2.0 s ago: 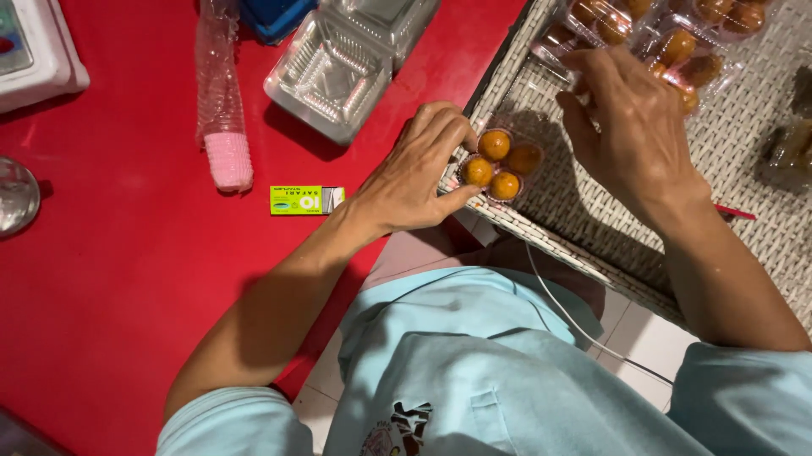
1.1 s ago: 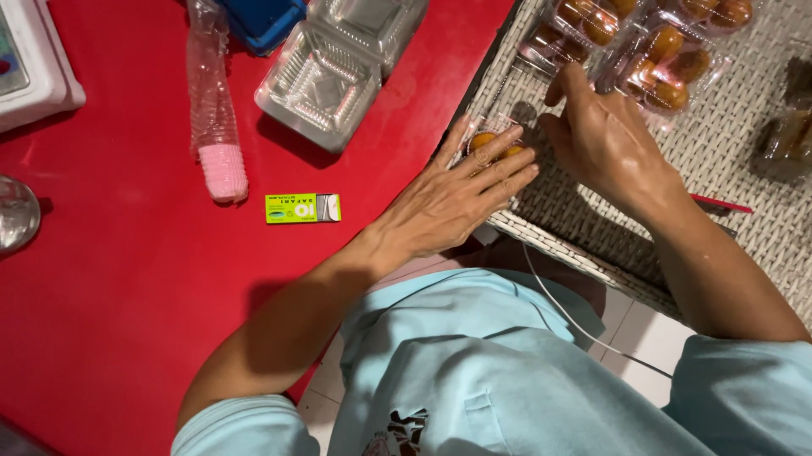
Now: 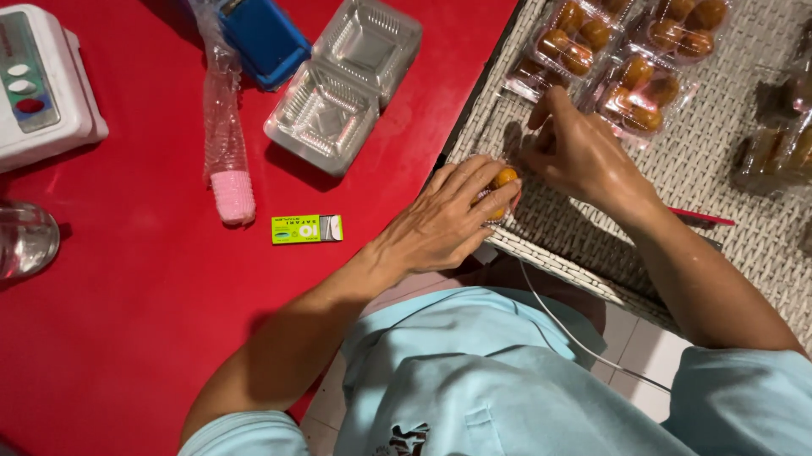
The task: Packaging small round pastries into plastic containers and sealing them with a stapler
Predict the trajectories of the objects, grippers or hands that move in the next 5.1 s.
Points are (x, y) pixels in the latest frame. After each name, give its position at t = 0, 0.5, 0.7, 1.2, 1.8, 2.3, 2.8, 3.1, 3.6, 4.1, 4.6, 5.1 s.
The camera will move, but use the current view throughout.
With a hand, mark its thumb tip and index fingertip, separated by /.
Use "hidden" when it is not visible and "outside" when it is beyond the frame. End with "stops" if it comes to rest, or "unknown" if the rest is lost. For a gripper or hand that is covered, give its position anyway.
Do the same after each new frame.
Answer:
left hand: (489, 226)/(517, 185) (488, 222)/(514, 172) (486, 220)/(512, 176) (484, 222)/(516, 180) (484, 224)/(506, 182) (463, 190)/(445, 167) (458, 209)/(452, 159) (458, 201)/(460, 146) (458, 205)/(443, 181) (468, 205)/(454, 202) (469, 191)/(466, 198) (464, 192)/(459, 196)
right hand: (529, 161)/(541, 123) (542, 147)/(551, 107) (528, 148)/(546, 103) (546, 153)/(557, 116) (548, 145)/(550, 107) (505, 226)/(495, 180) (502, 209)/(489, 169) (507, 206)/(502, 139) (512, 199)/(508, 138) (567, 164)/(534, 111) (584, 129)/(564, 86) (507, 195)/(490, 162)

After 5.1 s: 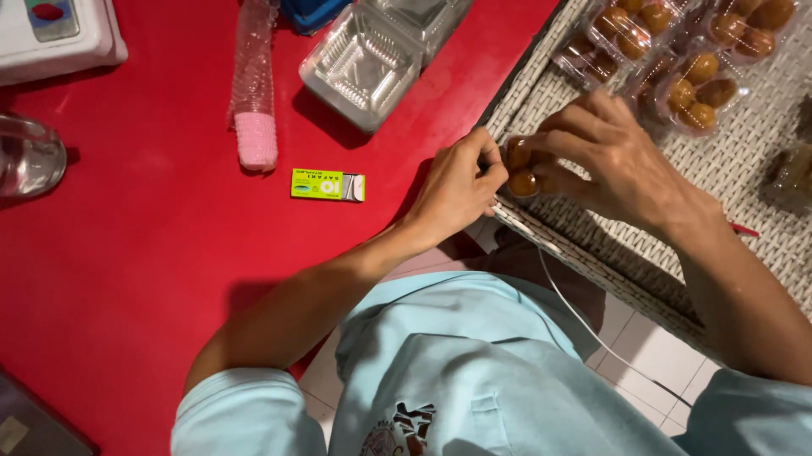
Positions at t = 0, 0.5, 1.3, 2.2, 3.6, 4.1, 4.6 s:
clear plastic clamshell container of pastries: (533, 166) (531, 168) (531, 167) (530, 170) (509, 162) (512, 164) (526, 160)
left hand: (496, 170)/(492, 173) (497, 166)/(490, 158) (497, 176)/(501, 142) (501, 172)/(504, 139) (484, 181)/(498, 143) (485, 189)/(495, 137) (493, 174)/(499, 138)

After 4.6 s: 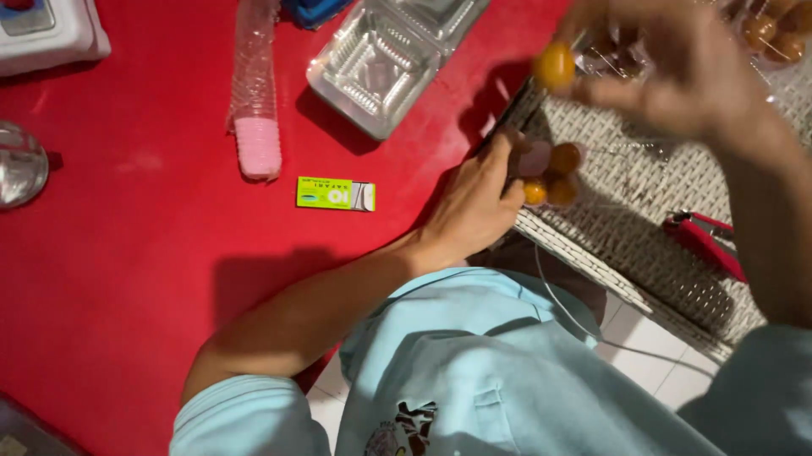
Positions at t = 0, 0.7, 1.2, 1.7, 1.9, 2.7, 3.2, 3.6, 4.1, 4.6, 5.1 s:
clear plastic clamshell container of pastries: (548, 174) (557, 178) (558, 180) (559, 180) (555, 179) (572, 177) (571, 173) (571, 184) (575, 194) (583, 200) (581, 196)
round golden pastry: (553, 66) (569, 172) (611, 189) stops
left hand: (513, 187)/(520, 149) (521, 190)/(526, 156) (523, 186)/(526, 153) (510, 178)/(511, 139) (513, 178)/(511, 141) (547, 134)/(543, 143) (540, 151)/(543, 153) (537, 156)/(541, 162) (557, 161)/(559, 162) (553, 171)/(552, 173) (554, 169)/(544, 178)
right hand: (573, 120)/(566, 74) (554, 184)/(552, 136) (586, 174)/(590, 137) (663, 199)/(707, 152) (666, 206)/(695, 174) (667, 225)/(657, 186) (592, 206)/(580, 182) (611, 177)/(598, 164) (579, 143)/(580, 140) (598, 147)/(593, 146) (695, 261)/(719, 225)

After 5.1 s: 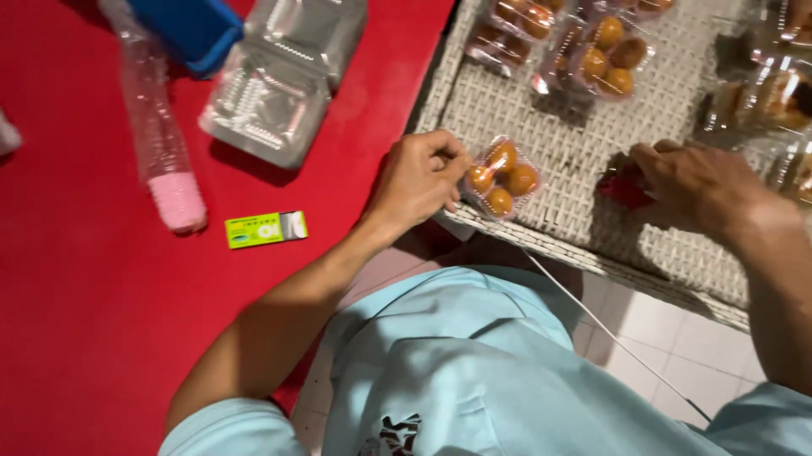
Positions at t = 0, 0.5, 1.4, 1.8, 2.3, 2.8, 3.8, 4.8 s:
red stapler: (641, 190) (572, 71) (430, 94) (449, 63) (528, 120) (483, 87) (453, 78) (557, 128)
left hand: (470, 159)/(462, 170) (467, 164)/(461, 177) (455, 165)/(436, 174) (453, 178)/(447, 201) (477, 149)/(470, 160) (465, 151)/(452, 159) (453, 158)/(433, 165) (474, 151)/(457, 156)
right hand: (638, 216)/(653, 176) (519, 80)/(539, 43) (403, 93)/(442, 101) (427, 79)/(433, 45) (534, 153)/(520, 122) (481, 118)/(479, 91) (427, 63)/(450, 87) (528, 159)/(526, 118)

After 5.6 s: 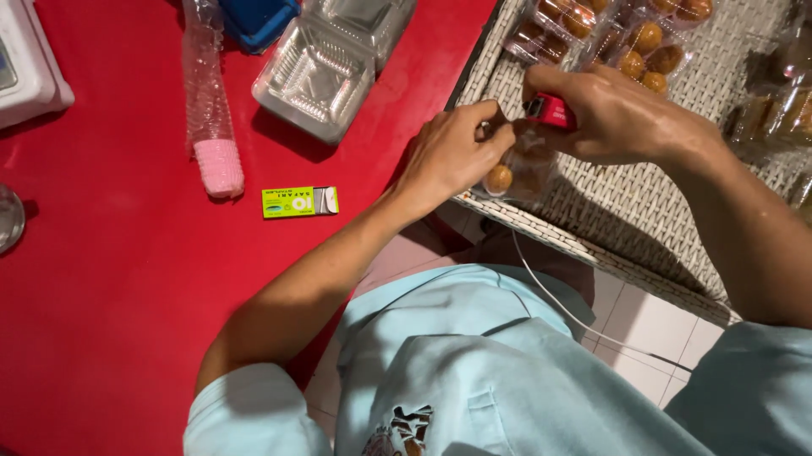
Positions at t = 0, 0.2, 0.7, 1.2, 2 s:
red stapler: (553, 113) (535, 116) (517, 110) (513, 61) (491, 61)
left hand: (506, 133)/(493, 139) (497, 134)/(505, 129) (490, 140)/(477, 140) (481, 141)/(468, 142) (479, 139)/(469, 137)
right hand: (543, 141)/(540, 115) (531, 148)/(522, 118) (511, 135)/(502, 115) (477, 37)/(511, 66) (452, 36)/(488, 74)

